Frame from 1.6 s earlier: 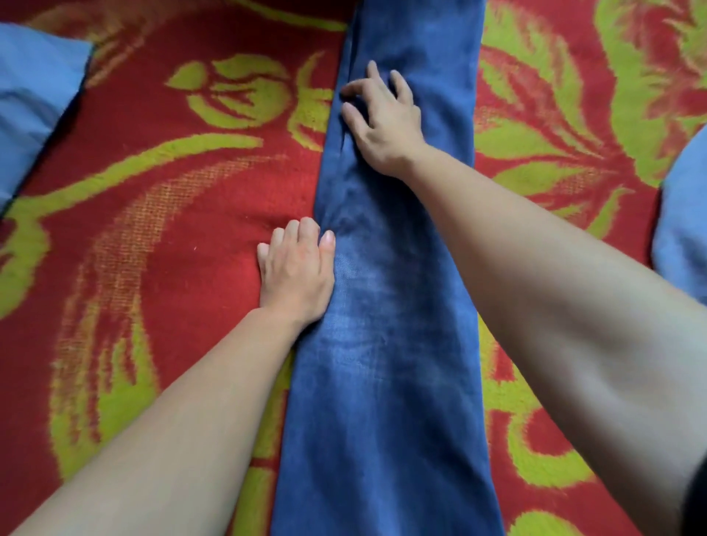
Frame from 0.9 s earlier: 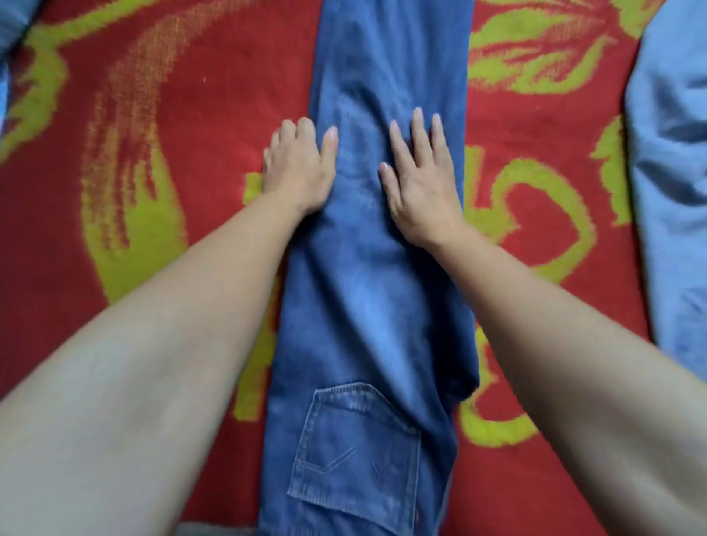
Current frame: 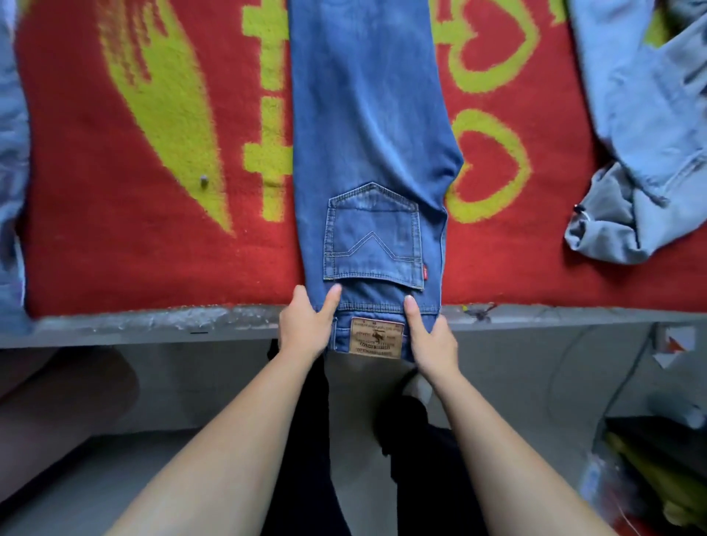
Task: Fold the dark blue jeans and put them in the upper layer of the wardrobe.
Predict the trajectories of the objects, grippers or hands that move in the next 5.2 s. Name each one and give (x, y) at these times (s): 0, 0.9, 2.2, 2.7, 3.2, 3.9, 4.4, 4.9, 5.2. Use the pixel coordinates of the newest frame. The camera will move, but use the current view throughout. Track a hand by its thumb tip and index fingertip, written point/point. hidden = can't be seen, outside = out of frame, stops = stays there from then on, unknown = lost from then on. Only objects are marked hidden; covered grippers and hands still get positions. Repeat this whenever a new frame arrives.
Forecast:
dark blue jeans: (370, 144) (414, 194) (378, 143) (381, 147) (396, 158) (379, 119) (378, 105) (375, 109) (372, 121)
left hand: (335, 286)/(316, 305) (348, 328)/(349, 325) (338, 184)/(340, 158) (347, 292)/(361, 213) (342, 316)/(358, 276) (317, 95)/(307, 106) (318, 89)/(301, 105) outside outside
right hand: (408, 299)/(417, 313) (475, 336)/(467, 325) (412, 210)/(414, 191) (430, 278)/(405, 221) (460, 329)/(438, 276) (427, 65)/(453, 65) (419, 61)/(436, 82) outside outside

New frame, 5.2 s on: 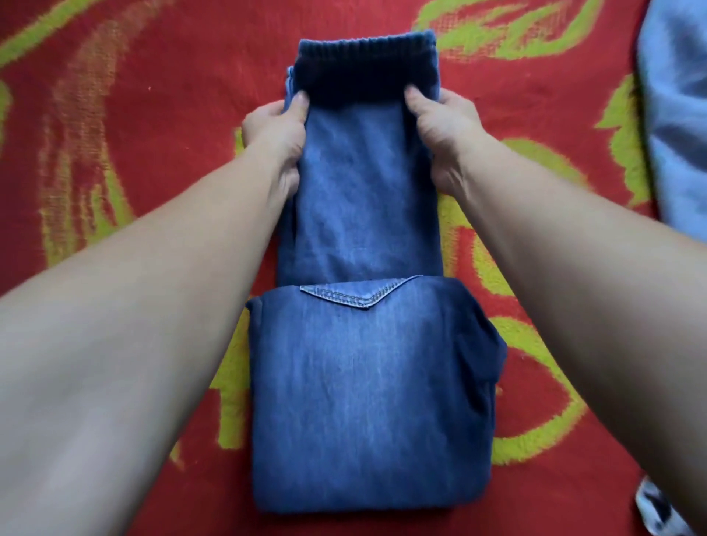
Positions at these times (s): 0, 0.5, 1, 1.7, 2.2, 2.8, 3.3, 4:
dark blue jeans: (367, 315) (369, 374) (366, 398) (370, 392) (374, 475) hidden hidden hidden
left hand: (313, 99)/(320, 110) (285, 209)/(284, 188) (284, 534)/(298, 512) (331, 365)/(320, 262) (315, 472)/(316, 420) unknown
right hand: (397, 94)/(391, 104) (463, 223)/(445, 190) outside/(435, 512) (393, 371)/(394, 254) (422, 485)/(387, 358) unknown

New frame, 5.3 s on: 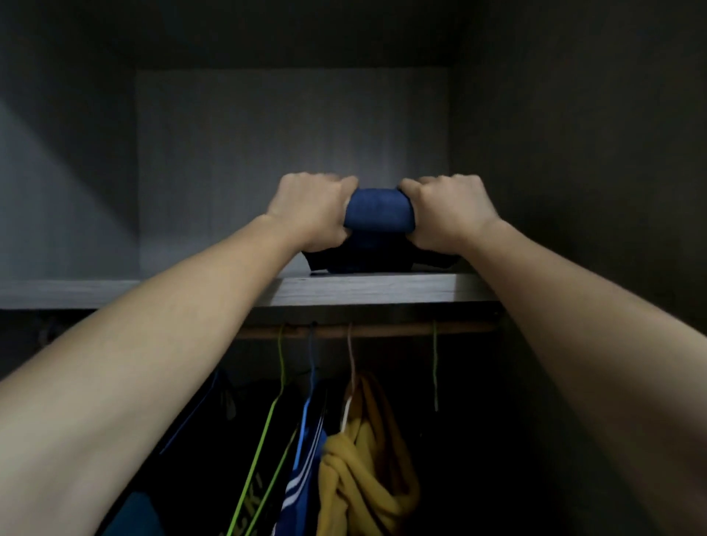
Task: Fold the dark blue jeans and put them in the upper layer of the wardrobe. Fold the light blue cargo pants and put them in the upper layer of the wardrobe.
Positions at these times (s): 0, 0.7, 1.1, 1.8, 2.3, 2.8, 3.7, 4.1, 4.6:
dark blue jeans: (379, 227) (379, 241) (408, 244) (364, 251) (364, 251) hidden hidden hidden hidden
left hand: (352, 223)/(346, 196) (344, 251)/(346, 223) (375, 249)/(369, 229) (291, 235)/(289, 188) (333, 482)/(327, 391) unknown
right hand: (405, 225)/(404, 197) (424, 252)/(409, 210) (444, 249)/(433, 230) (420, 228)/(444, 191) (577, 535)/(613, 432) unknown

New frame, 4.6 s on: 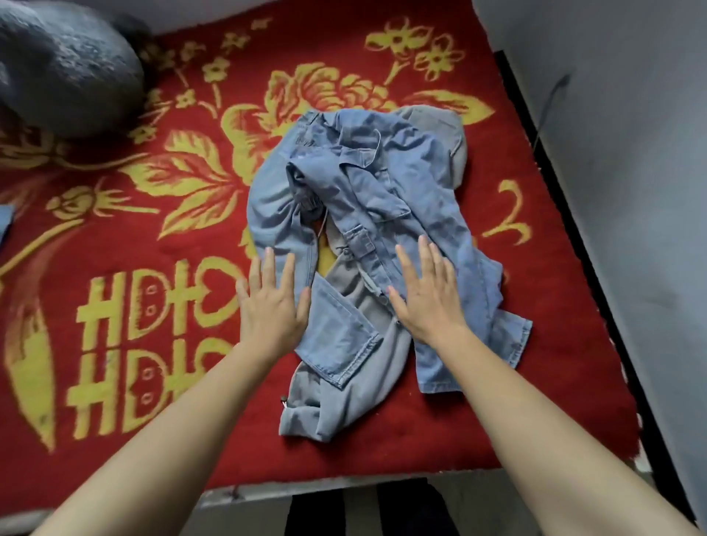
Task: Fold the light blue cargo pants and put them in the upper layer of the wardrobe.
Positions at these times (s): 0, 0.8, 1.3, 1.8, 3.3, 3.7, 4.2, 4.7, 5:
light blue cargo pants: (414, 227) (414, 227) (414, 227) (384, 257) (346, 245) (67, 109) hidden outside outside
light blue jeans: (285, 216) (262, 254) (219, 287) (237, 297) (233, 314) stops
left hand: (307, 289)/(288, 257) (226, 322)/(229, 315) (155, 377)/(157, 374) (197, 344)/(190, 334) (95, 284)/outside unknown
right hand: (389, 286)/(403, 244) (295, 327)/(307, 340) (258, 287)/(256, 290) (276, 335)/(296, 328) (385, 135)/(399, 138) unknown

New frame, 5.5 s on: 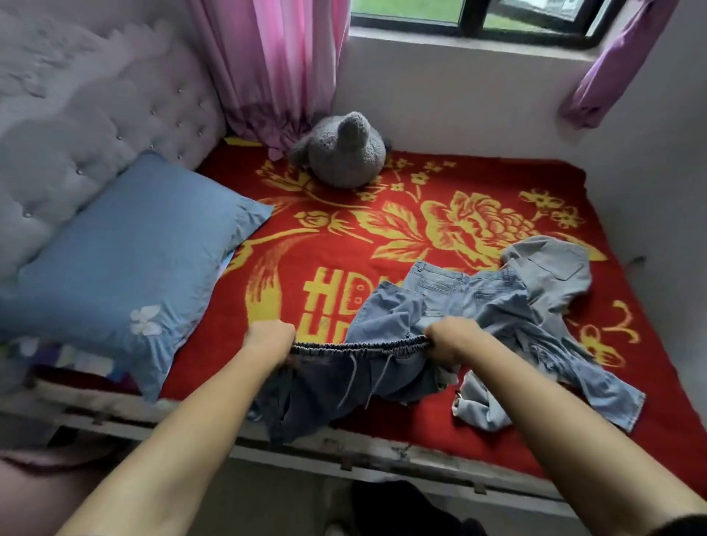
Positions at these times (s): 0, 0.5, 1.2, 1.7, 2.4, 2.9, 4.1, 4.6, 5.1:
light blue cargo pants: (337, 381) (344, 257) (309, 110) (300, 298) (298, 344) (314, 355) (319, 348) (326, 335) (294, 339)
left hand: (274, 351)/(280, 348) (269, 181)/(284, 181) (206, 57)/(224, 45) (237, 358)/(253, 357) (224, 424)/(235, 407) (270, 426)/(269, 416) (370, 438)/(350, 424) (353, 426)/(345, 423) (257, 399)/(252, 399)
right hand: (438, 350)/(436, 346) (409, 174)/(418, 180) (408, 61)/(404, 34) (376, 368)/(370, 357) (328, 406)/(333, 411) (372, 392)/(382, 394) (379, 347)/(379, 358) (391, 350)/(391, 348) (280, 307)/(280, 302)

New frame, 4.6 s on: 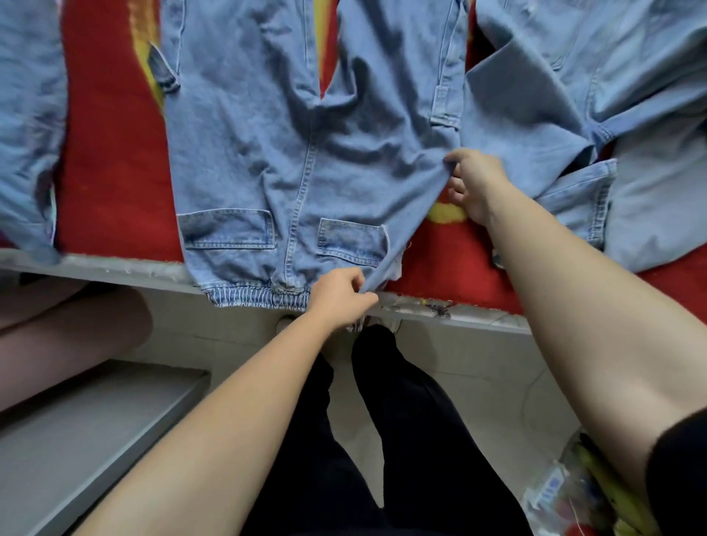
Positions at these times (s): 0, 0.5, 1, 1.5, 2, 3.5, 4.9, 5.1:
light blue cargo pants: (309, 138) (245, 151) (225, 154) (228, 158) (255, 164) (251, 33) outside outside
left hand: (370, 297)/(356, 296) (207, 261)/(199, 261) (187, 257)/(180, 260) (187, 222)/(188, 251) (219, 256)/(214, 275) (208, 14)/(207, 39) outside outside
right hand: (444, 165)/(443, 159) (193, 75)/(195, 60) (173, 97)/(182, 91) (278, 194)/(291, 213) (298, 265)/(311, 267) outside/(300, 19) outside outside

